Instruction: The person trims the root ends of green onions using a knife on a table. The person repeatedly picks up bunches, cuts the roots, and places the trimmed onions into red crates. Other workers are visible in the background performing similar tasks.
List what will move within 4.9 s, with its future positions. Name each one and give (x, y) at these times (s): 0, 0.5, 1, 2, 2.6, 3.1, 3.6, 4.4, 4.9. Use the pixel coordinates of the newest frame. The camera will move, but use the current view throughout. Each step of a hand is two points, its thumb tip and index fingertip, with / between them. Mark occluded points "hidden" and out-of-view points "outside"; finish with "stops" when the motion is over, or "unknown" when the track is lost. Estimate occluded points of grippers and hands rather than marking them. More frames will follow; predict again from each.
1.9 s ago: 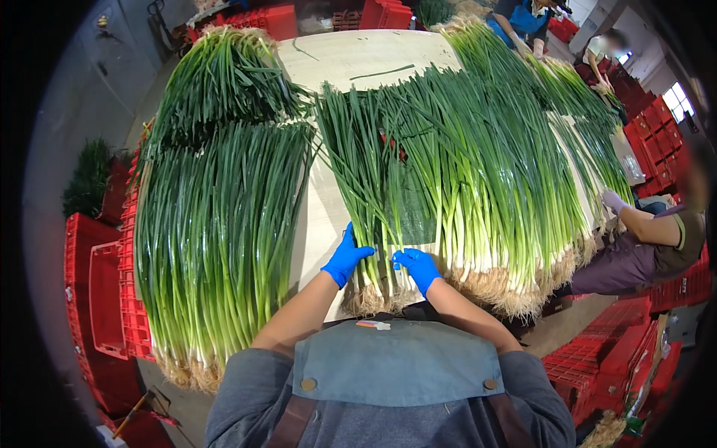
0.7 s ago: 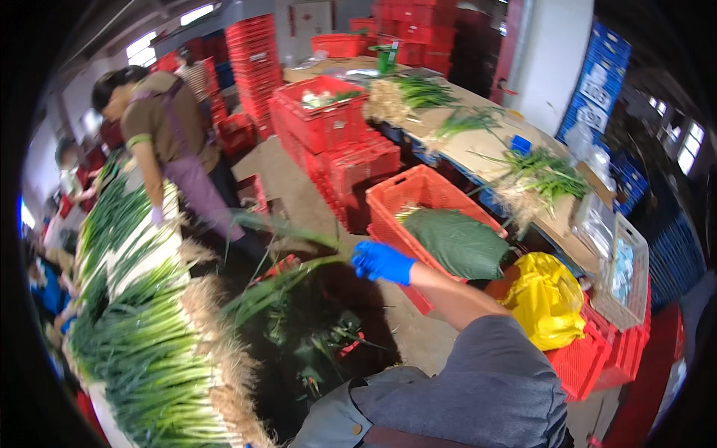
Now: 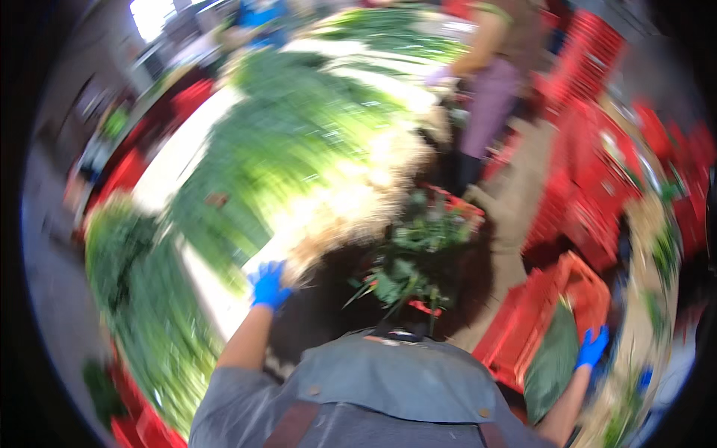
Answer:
bunch of green onions: (218, 241) (215, 260) (220, 265) (215, 266) (209, 264) (221, 268) (217, 266) (212, 265) (221, 267)
left hand: (292, 290)/(282, 263) (260, 296)/(228, 293) (253, 309)/(252, 292) (238, 305)/(238, 312) (235, 265)/(243, 263) (240, 300)/(231, 303) (235, 296)/(238, 296) (228, 296)/(232, 292) (248, 305)/(236, 303)
right hand: (590, 333)/(602, 328) (295, 286)/(294, 276) (256, 296)/(255, 280) (243, 268)/(246, 276) (247, 269)/(251, 279) (256, 279)/(252, 264) (244, 301)/(247, 301) (244, 294)/(247, 298) (250, 300)/(261, 291)

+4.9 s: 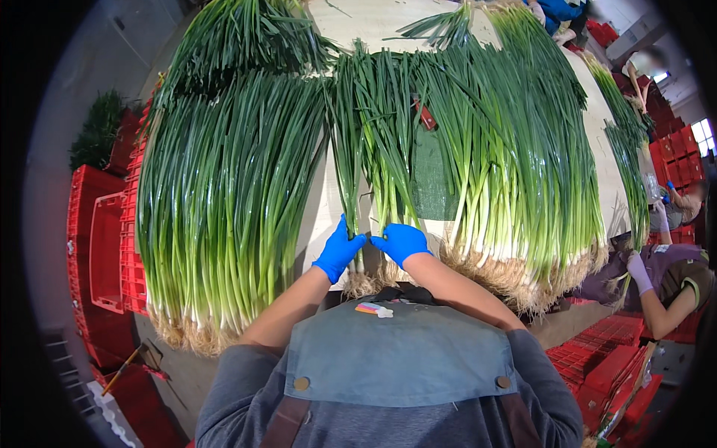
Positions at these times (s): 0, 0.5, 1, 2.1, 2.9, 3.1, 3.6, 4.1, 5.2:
bunch of green onions: (375, 174) (377, 173) (380, 167) (395, 165) (385, 164) (381, 166) (383, 172) (371, 177) (364, 170)
left hand: (363, 237)/(348, 215) (387, 205)/(385, 211) (386, 200)/(395, 200) (422, 206)/(419, 212) (401, 189)/(404, 193) (383, 184)/(380, 190) (364, 209)/(357, 187) (350, 237)/(333, 212) (366, 237)/(367, 228)
right hand: (374, 240)/(389, 239) (384, 252)/(396, 250) (410, 223)/(402, 228) (433, 255)/(434, 255) (474, 271)/(467, 281) (490, 309)/(488, 305) (411, 247)/(415, 234) (381, 245)/(387, 221) (391, 242)/(404, 237)

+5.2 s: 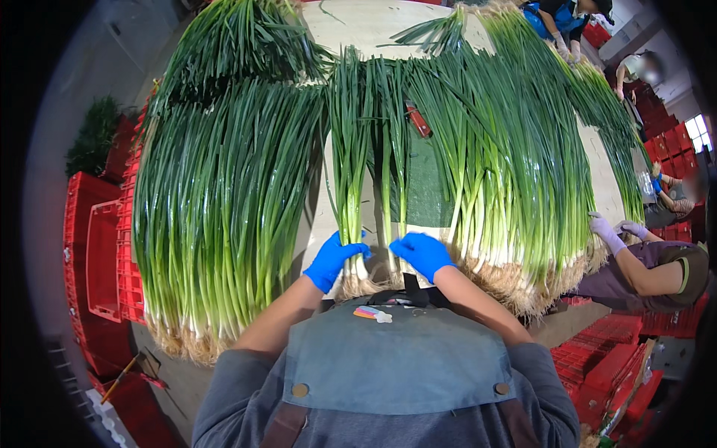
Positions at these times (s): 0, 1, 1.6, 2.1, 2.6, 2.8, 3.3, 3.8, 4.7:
bunch of green onions: (358, 179) (373, 170) (367, 182) (372, 182) (376, 175) stops
small handful of green onions: hidden hidden hidden hidden (516, 192) (516, 192) (509, 206) (502, 187) (422, 182)
left hand: (361, 246)/(362, 236) (375, 246)/(375, 237) (356, 250)/(350, 238) (395, 242)/(383, 235) (390, 253)/(393, 241) (386, 251)/(390, 240) (384, 251)/(390, 238) (456, 284)/(457, 264) (410, 279)/(401, 282)
right hand: (387, 250)/(400, 245) (378, 254)/(371, 255) (383, 266)/(371, 255) (379, 273)/(391, 243) (515, 224)/(527, 214) (520, 242)/(535, 233) (504, 241)/(500, 237) (484, 224)/(476, 213) (417, 252)/(404, 238)

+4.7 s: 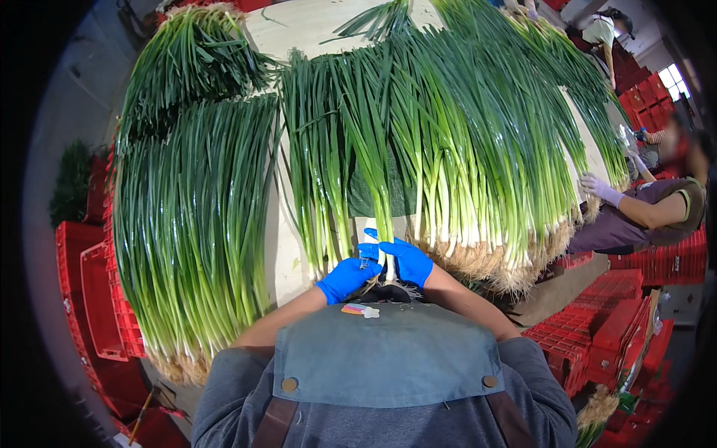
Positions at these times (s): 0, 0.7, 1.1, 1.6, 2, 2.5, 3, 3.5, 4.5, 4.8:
bunch of green onions: (317, 179) (317, 179) (317, 179) (319, 174) (318, 182) (315, 170) (305, 170) (304, 181) (309, 157) (304, 157)
small handful of green onions: (374, 174) (365, 173) (324, 142) (327, 173) (330, 181) hidden hidden hidden hidden hidden
red-handled knife: (365, 107) (365, 107) (365, 107) (365, 107) (365, 107) (365, 107) (365, 107) (371, 105) (382, 101) (357, 99)
left hand: (381, 272)/(375, 276) (386, 215)/(384, 193) (346, 206)/(347, 188) (299, 235)/(292, 213) (314, 242)/(297, 221) (343, 236)/(298, 215) (299, 252)/(277, 226) (304, 292)/(271, 267) (350, 140)/(314, 95) (330, 135)/(303, 95)
right hand: (384, 244)/(370, 232) (370, 263)/(367, 255) (336, 259)/(334, 255) (334, 256)/(345, 260) (344, 252)/(355, 257) (333, 263)/(331, 254) (324, 265)/(321, 243) (350, 120)/(365, 101) (377, 110)/(375, 105) (354, 112)/(355, 105)

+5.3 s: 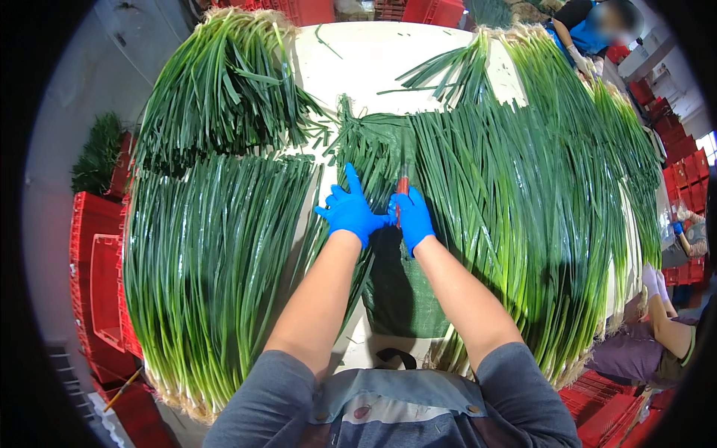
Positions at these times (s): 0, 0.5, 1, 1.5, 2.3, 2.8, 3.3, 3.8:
bunch of green onions: (338, 241) (336, 237) (331, 239) (331, 244) (344, 250) (323, 310) (313, 288) (322, 289)
red-handled knife: (403, 184) (403, 177) (390, 173) (376, 174) (424, 177) (417, 201) stops
left hand: (390, 221)/(345, 166) (367, 202)/(320, 168) (368, 203)/(329, 174) (369, 200)/(335, 177) (359, 211)/(315, 169) (252, 387)/(243, 359) (305, 367)/(271, 348) (319, 377)/(284, 356)
right hand: (397, 199)/(395, 191) (412, 192)/(410, 181) (402, 183)/(400, 176) (390, 185)/(393, 181) (430, 195)/(433, 176) (381, 310)/(378, 296) (311, 307)/(313, 296) (316, 336)/(307, 333)

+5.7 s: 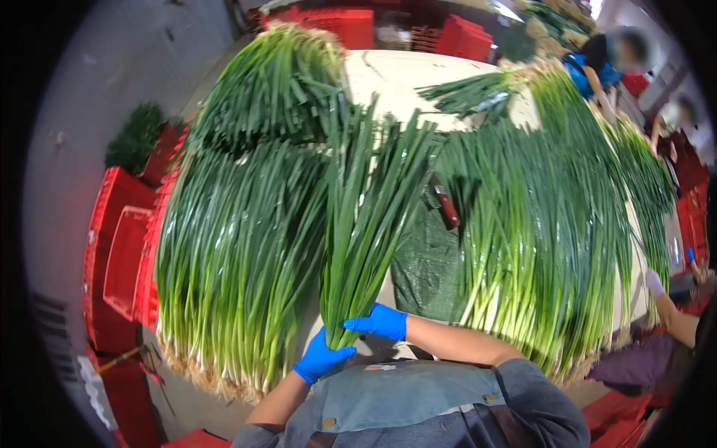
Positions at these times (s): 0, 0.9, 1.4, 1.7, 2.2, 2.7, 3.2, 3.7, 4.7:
bunch of green onions: (361, 246) (281, 289) (282, 291) (282, 284) (279, 300) (281, 292) (287, 278) (293, 282) (296, 276)
left hand: (353, 351)/(343, 323) (238, 331)/(239, 323) (258, 345)/(253, 331) (265, 349)/(257, 338) (251, 345)/(253, 332) (248, 327)/(250, 315) (256, 336)/(254, 333) (270, 358)/(241, 332) (288, 355)/(257, 324)
right hand: (345, 325)/(334, 311) (269, 288)/(274, 299) (275, 285)/(270, 287) (272, 288)/(271, 283) (275, 283)/(271, 282) (282, 263)/(275, 263) (287, 262)/(280, 262) (269, 279)/(273, 287) (291, 203)/(289, 193)

